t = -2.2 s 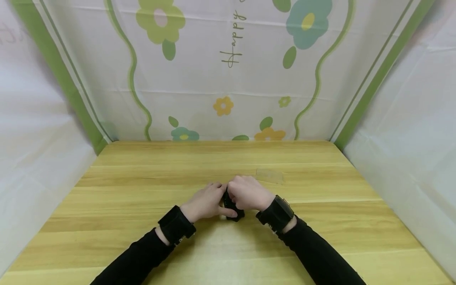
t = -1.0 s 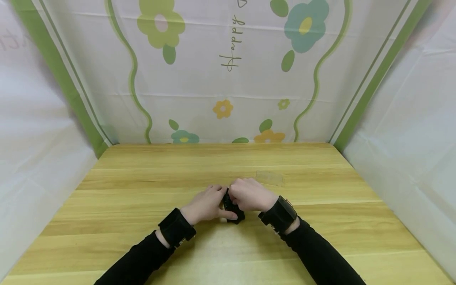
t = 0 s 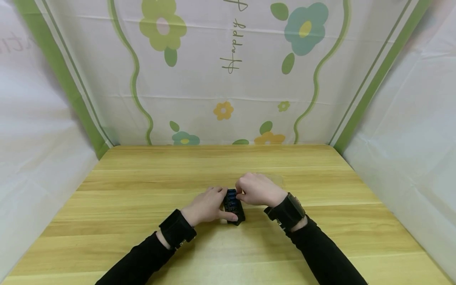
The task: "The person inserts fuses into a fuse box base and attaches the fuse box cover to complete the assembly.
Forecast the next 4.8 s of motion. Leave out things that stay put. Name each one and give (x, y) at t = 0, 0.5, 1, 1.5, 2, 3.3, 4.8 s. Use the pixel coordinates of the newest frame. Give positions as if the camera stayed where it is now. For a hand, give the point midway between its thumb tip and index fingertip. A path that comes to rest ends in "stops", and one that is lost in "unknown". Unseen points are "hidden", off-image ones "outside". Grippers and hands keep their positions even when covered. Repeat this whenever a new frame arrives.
right hand: (238, 200) (240, 199) (244, 197) (248, 196) (258, 196) (282, 205) (283, 209)

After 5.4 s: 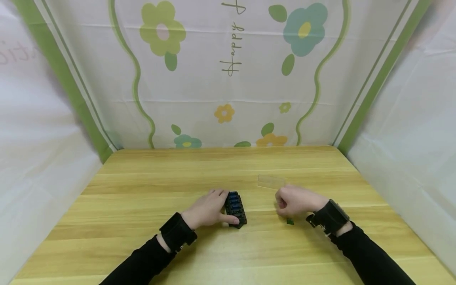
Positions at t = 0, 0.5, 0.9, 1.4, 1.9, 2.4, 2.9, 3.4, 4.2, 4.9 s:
orange blade fuse: hidden hidden (271, 196) (267, 194) (265, 196) (262, 196) (255, 198) (248, 201) (245, 202) (236, 206)
right hand: (283, 211) (277, 206) (271, 201) (267, 197) (266, 198) (263, 198) (255, 202) (249, 204) (245, 204) (237, 209)

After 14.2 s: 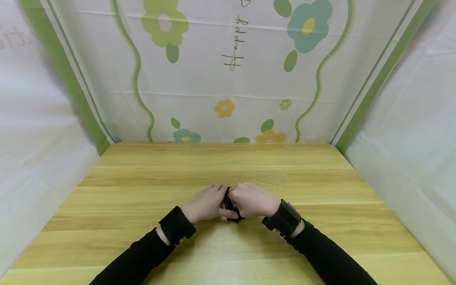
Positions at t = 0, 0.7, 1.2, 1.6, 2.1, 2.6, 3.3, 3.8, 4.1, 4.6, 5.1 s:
right hand: (237, 207) (232, 211) (238, 207) (238, 208) (239, 204) (238, 210) (238, 208) (240, 204) (240, 201) (243, 194) (255, 194)

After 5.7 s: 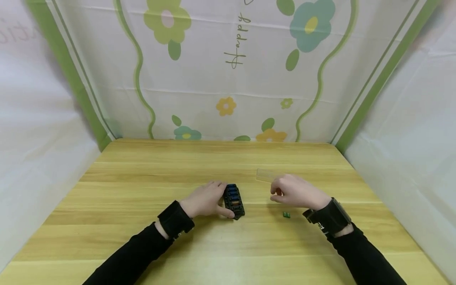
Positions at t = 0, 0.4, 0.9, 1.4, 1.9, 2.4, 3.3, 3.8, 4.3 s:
right hand: (273, 200) (279, 206) (283, 208) (284, 213) (285, 219) (286, 221) (285, 218) stops

